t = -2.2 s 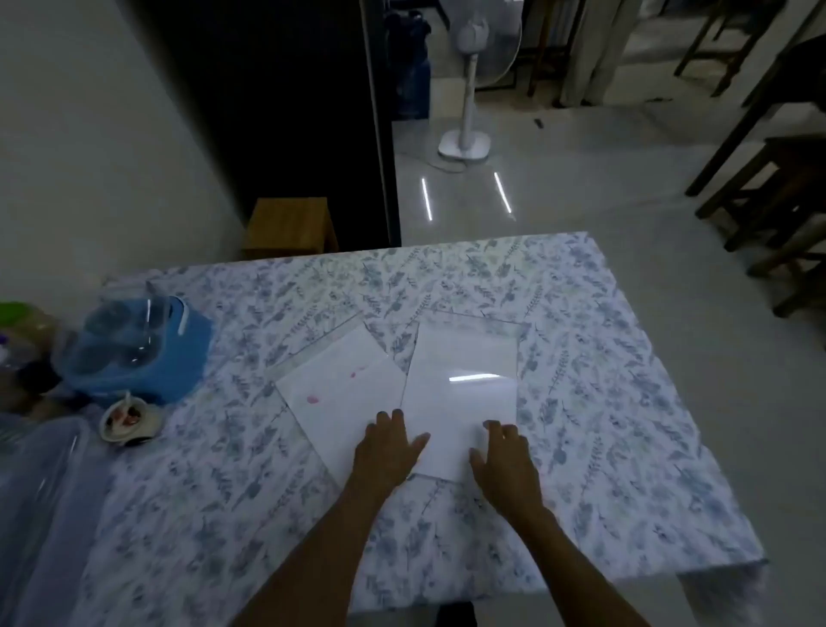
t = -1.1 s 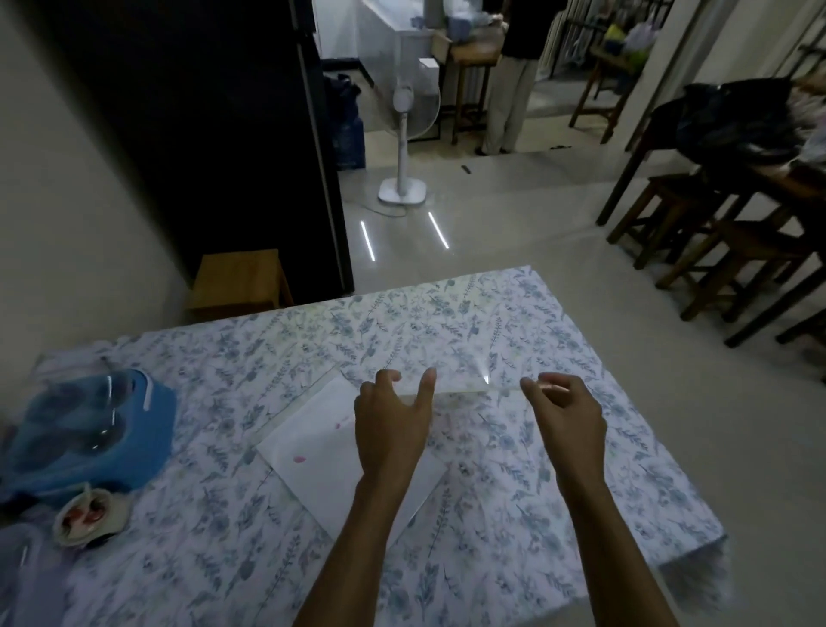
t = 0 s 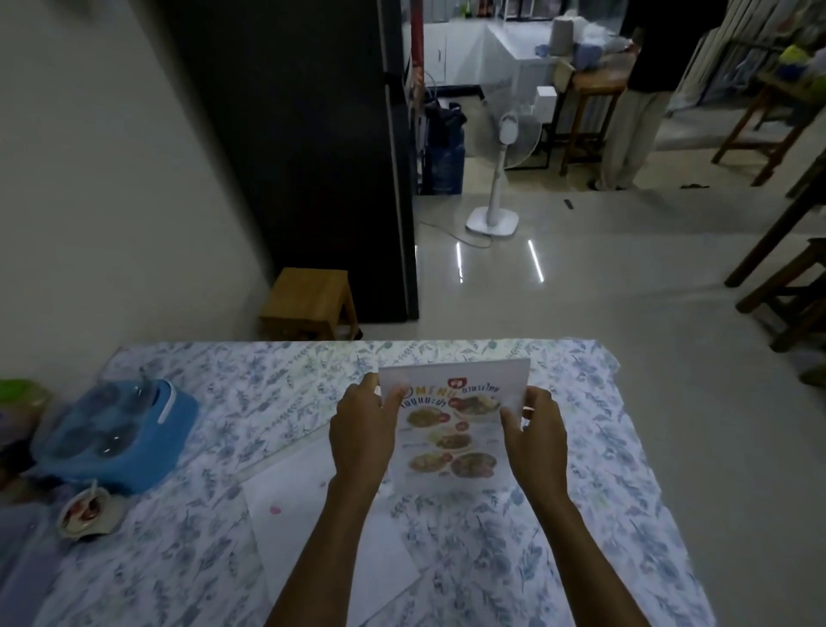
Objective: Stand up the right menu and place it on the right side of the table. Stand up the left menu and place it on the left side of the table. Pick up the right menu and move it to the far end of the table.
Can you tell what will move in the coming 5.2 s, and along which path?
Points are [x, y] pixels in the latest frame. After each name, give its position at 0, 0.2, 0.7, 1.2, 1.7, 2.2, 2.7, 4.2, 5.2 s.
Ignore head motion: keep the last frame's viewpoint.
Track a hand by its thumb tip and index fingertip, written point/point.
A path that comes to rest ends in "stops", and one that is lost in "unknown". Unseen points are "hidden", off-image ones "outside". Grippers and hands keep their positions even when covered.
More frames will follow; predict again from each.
Thai food menu in acrylic stand: [453, 429] [453, 426] [453, 432] [453, 432] [453, 432] [453, 432] [453, 432] [453, 432] [502, 397]
Chinese food menu in acrylic stand: [323, 527] [323, 527] [323, 527] [323, 527] [289, 544] [245, 516] [242, 487] [278, 436] [278, 436]
left hand: [405, 378]/[382, 386] [404, 377]/[382, 380] [368, 488]/[346, 470] [282, 565]/[255, 544] [248, 567]/[229, 542] [163, 532]/[182, 519] [182, 445]/[187, 452] [279, 476]/[262, 492] [469, 419]/[441, 420]
right hand: [503, 405]/[516, 393] [500, 408]/[514, 398] [437, 528]/[469, 499] [360, 580]/[392, 543] [359, 576]/[347, 561] [302, 534]/[300, 519] [303, 443]/[309, 443] [417, 497]/[429, 486] [538, 434]/[550, 434]

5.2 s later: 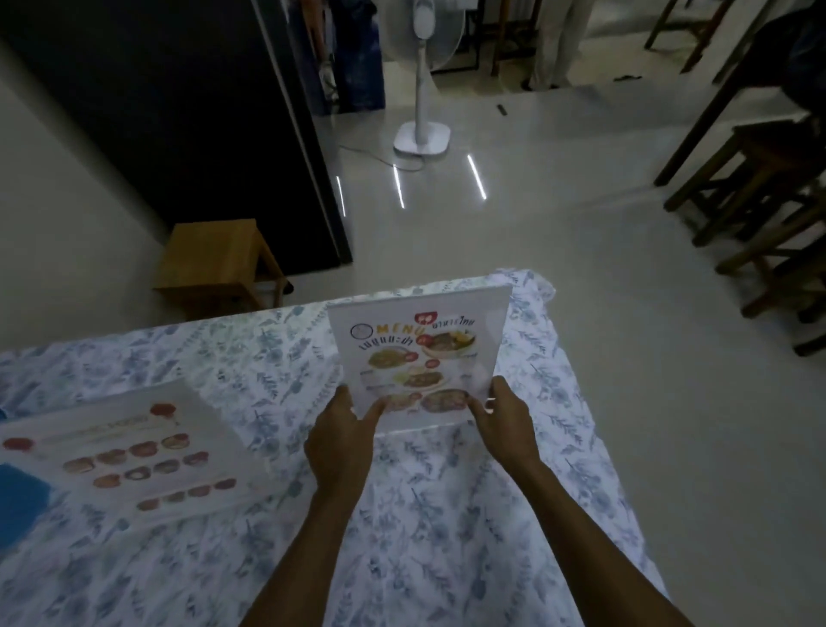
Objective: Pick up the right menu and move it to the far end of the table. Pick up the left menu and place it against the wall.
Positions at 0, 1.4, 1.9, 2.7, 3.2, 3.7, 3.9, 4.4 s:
Thai food menu in acrylic stand: [419, 366] [486, 235] stops
Chinese food menu in acrylic stand: [142, 465] [142, 465] [142, 465] [142, 465] [142, 465] [153, 457] [153, 448] [54, 348]
left hand: [386, 397]/[356, 400] [454, 269]/[429, 272] [451, 275]/[416, 262] [311, 406]/[283, 388] [117, 517]/[108, 506] [114, 499]/[96, 493] [111, 488]/[98, 478] [4, 389]/outside
right hand: [466, 395]/[480, 391] [521, 267]/[534, 271] [522, 292]/[542, 277] [346, 407]/[370, 376] [225, 492]/[256, 450] [217, 477]/[247, 455] [219, 469]/[246, 447] [134, 387]/[164, 359]

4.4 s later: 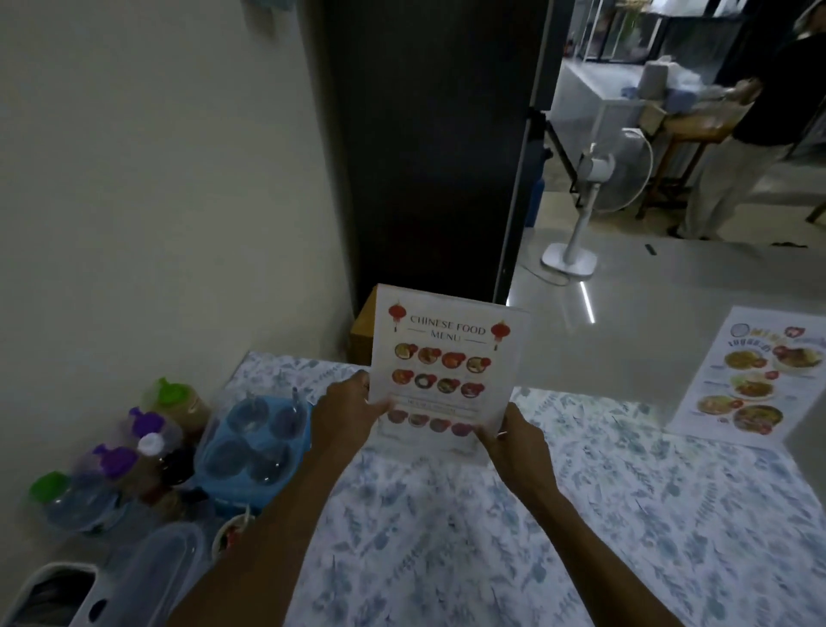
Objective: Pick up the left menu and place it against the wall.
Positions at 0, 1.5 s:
Chinese food menu in acrylic stand: [439, 376] [268, 317]
left hand: [401, 398]/[379, 387] [248, 343]/[234, 343]
right hand: [475, 425]/[489, 408] [301, 348]/[312, 339]

